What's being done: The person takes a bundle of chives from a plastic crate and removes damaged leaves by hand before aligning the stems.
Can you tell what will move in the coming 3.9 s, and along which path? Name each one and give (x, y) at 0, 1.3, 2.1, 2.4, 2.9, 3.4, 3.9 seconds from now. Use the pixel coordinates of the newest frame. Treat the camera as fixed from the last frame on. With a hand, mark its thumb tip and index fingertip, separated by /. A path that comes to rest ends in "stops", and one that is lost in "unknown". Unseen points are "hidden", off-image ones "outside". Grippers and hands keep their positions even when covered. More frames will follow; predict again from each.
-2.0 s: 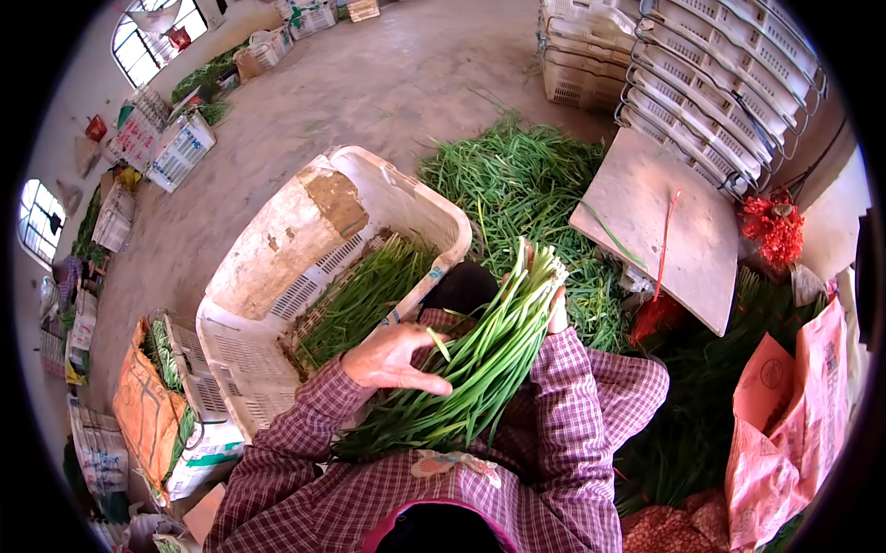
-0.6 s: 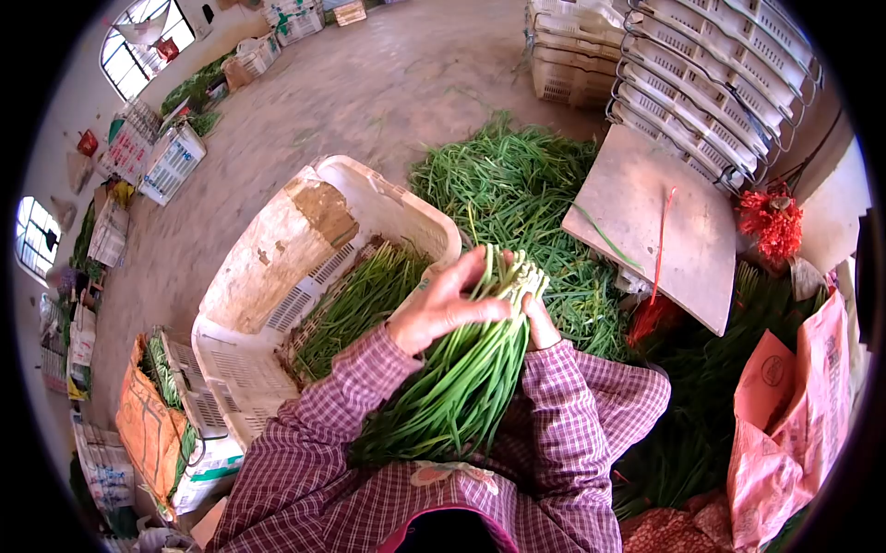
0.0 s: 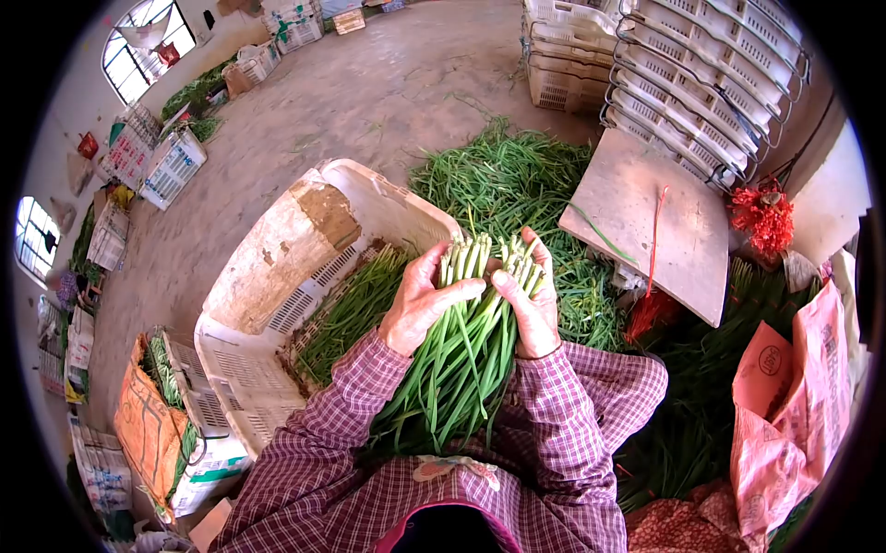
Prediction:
bundle of green chives: (461, 339) (343, 275) (370, 291) (378, 293) (325, 287) (478, 311) (480, 326)
left hand: (482, 286)/(479, 246) (249, 110)/(265, 99) (300, 131)/(315, 125) (353, 155)/(360, 135) (245, 73)/(277, 63) (449, 164)/(475, 133) (464, 190)/(485, 164)
right hand: (498, 274)/(527, 231) (394, 168)/(415, 146) (372, 211)/(374, 173) (422, 221)/(407, 192) (563, 102)/(570, 96) (454, 134)/(461, 126) (416, 173)/(448, 112)

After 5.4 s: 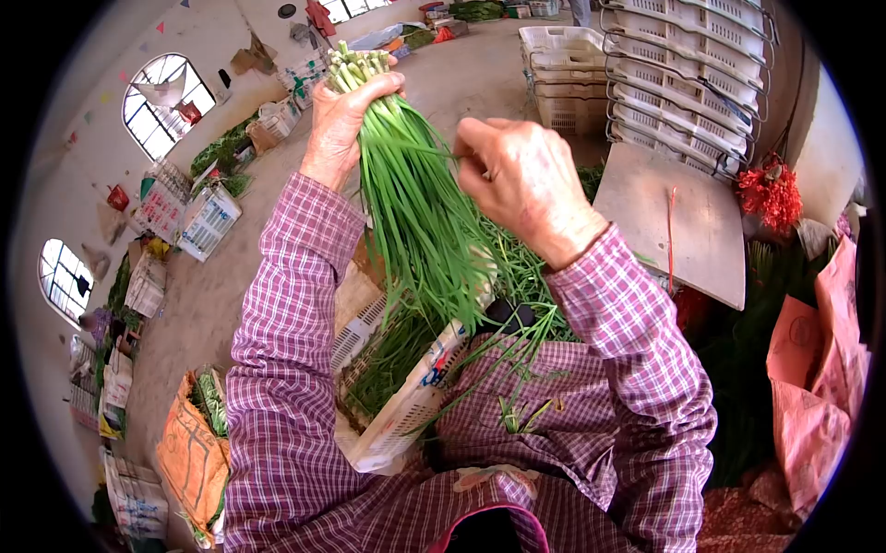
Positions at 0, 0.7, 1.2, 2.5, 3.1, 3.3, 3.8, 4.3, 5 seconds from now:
bundle of green chives: (410, 194) (401, 185) (404, 187) (361, 180) (343, 186) (384, 247) (464, 332) stops
left hand: (391, 77)/(386, 59) (284, 94)/(285, 79) (289, 92)/(290, 80) (359, 116)/(349, 96) (404, 171)/(406, 149) (512, 292)/(511, 287) (547, 421)/(544, 417) (554, 430)/(555, 429) (552, 422)/(565, 406)
right hand: (472, 156)/(479, 153) (509, 247)/(503, 239) (494, 257)/(495, 243) (558, 235)/(556, 241) (636, 260)/(636, 240) (611, 302)/(610, 279) (565, 340)/(568, 339) (470, 369)/(471, 361) (506, 363)/(502, 357)

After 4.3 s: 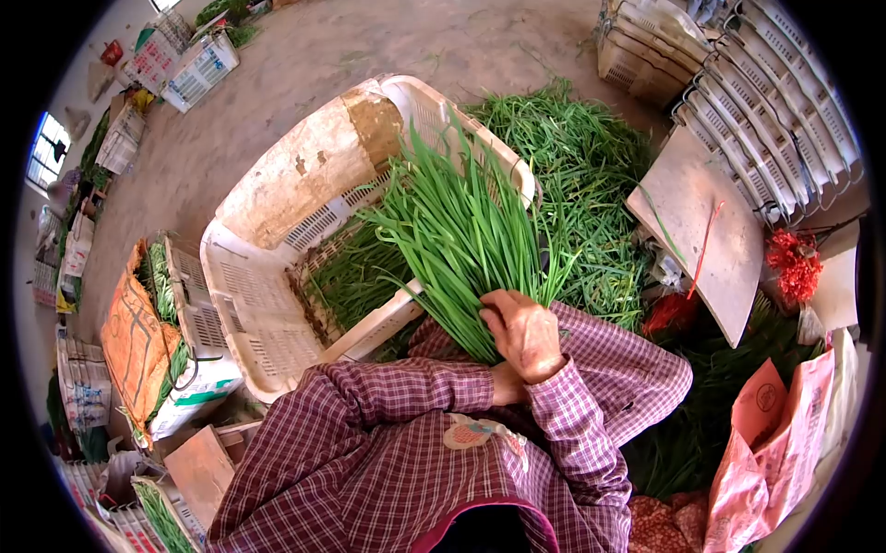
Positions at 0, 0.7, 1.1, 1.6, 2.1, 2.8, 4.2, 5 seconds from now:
bundle of green chives: (468, 256) (472, 260) (469, 258) (471, 262) (480, 276) (482, 279) (469, 266) (467, 266)
left hand: (538, 393)/(538, 392) (542, 388)/(559, 374) (542, 392)/(554, 383) (547, 378)/(560, 369) (558, 391)/(564, 380) (539, 385)/(531, 391) (534, 380)/(543, 376) (532, 379)/(544, 378)
right hand: (486, 312)/(489, 302) (520, 311)/(517, 303) (501, 325)/(507, 317) (511, 331)/(517, 326) (564, 331)/(565, 330) (666, 306)/(668, 294) (499, 332)/(492, 325) (505, 328)/(505, 317)

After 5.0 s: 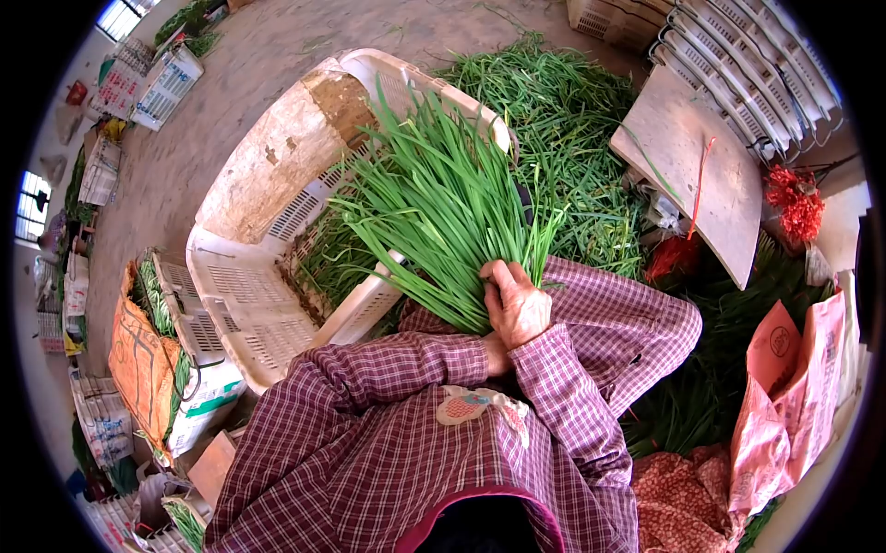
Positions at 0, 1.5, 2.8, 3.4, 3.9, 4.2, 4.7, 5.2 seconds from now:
bundle of green chives: (450, 228) (454, 227) (451, 228) (467, 232) (460, 231) (456, 236) (477, 229) (453, 228)
left hand: (532, 338)/(545, 336) (534, 345)/(537, 344) (540, 361)/(551, 349) (539, 359)/(531, 352) (544, 352)/(538, 346) (541, 361)/(536, 353) (540, 355)/(536, 345) (548, 379)/(536, 374)
right hand: (493, 287)/(491, 274) (489, 316)/(490, 310) (508, 271)/(515, 265) (602, 263)/(584, 262) (469, 154)/(467, 140) (436, 141)/(438, 119) (524, 74)/(536, 57) (461, 207)/(474, 200)

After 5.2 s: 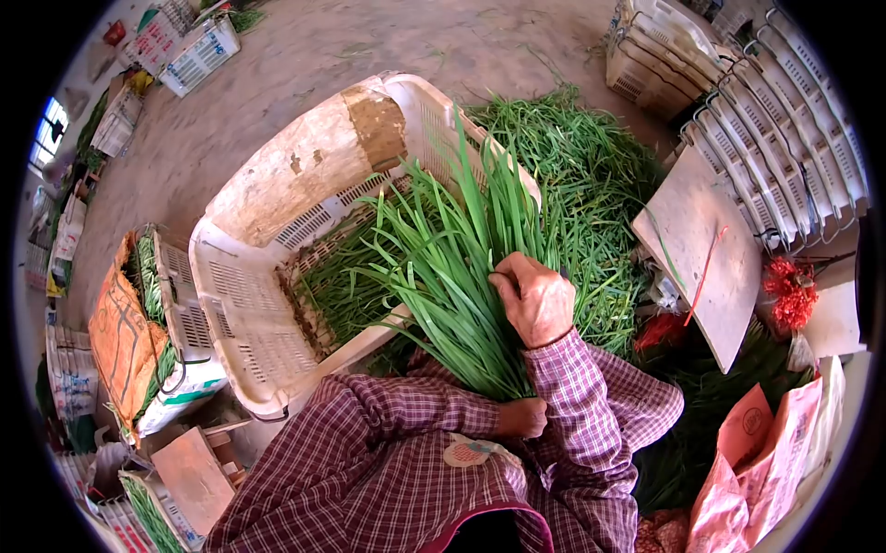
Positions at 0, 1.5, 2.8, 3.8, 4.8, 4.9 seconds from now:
bundle of green chives: (471, 283) (499, 261) (487, 254) (489, 289) (550, 108) (526, 105)
left hand: (536, 439)/(526, 433) (545, 433)/(546, 426) (548, 430)/(551, 423) (527, 424)/(522, 415) unknown
right hand: (495, 279)/(508, 274) (414, 296)/(424, 294) (423, 302)/(431, 285) (646, 222)/(641, 216) (647, 330)/(637, 330) (651, 333)/(640, 338)

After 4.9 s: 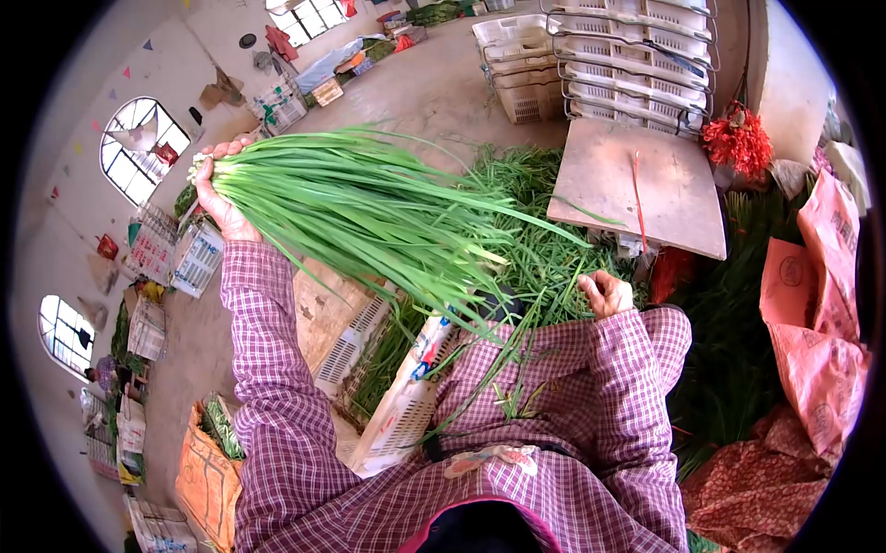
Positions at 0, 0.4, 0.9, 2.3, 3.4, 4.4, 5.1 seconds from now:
bundle of green chives: (349, 207) (368, 230) (386, 241) (381, 250) (360, 217) (361, 222) (367, 204)
left hand: (209, 161)/(211, 153) (219, 182)/(228, 172) (244, 188)/(248, 176) (256, 193)/(260, 181) (214, 162)/(222, 155) (231, 160)/(243, 159) (244, 151)/(259, 150)
right hand: (582, 277)/(586, 288) (599, 260)/(602, 273) (491, 228)/(493, 220) (491, 220)/(497, 218) (527, 223)/(529, 228) (478, 237)/(479, 240) (445, 262)/(441, 255)

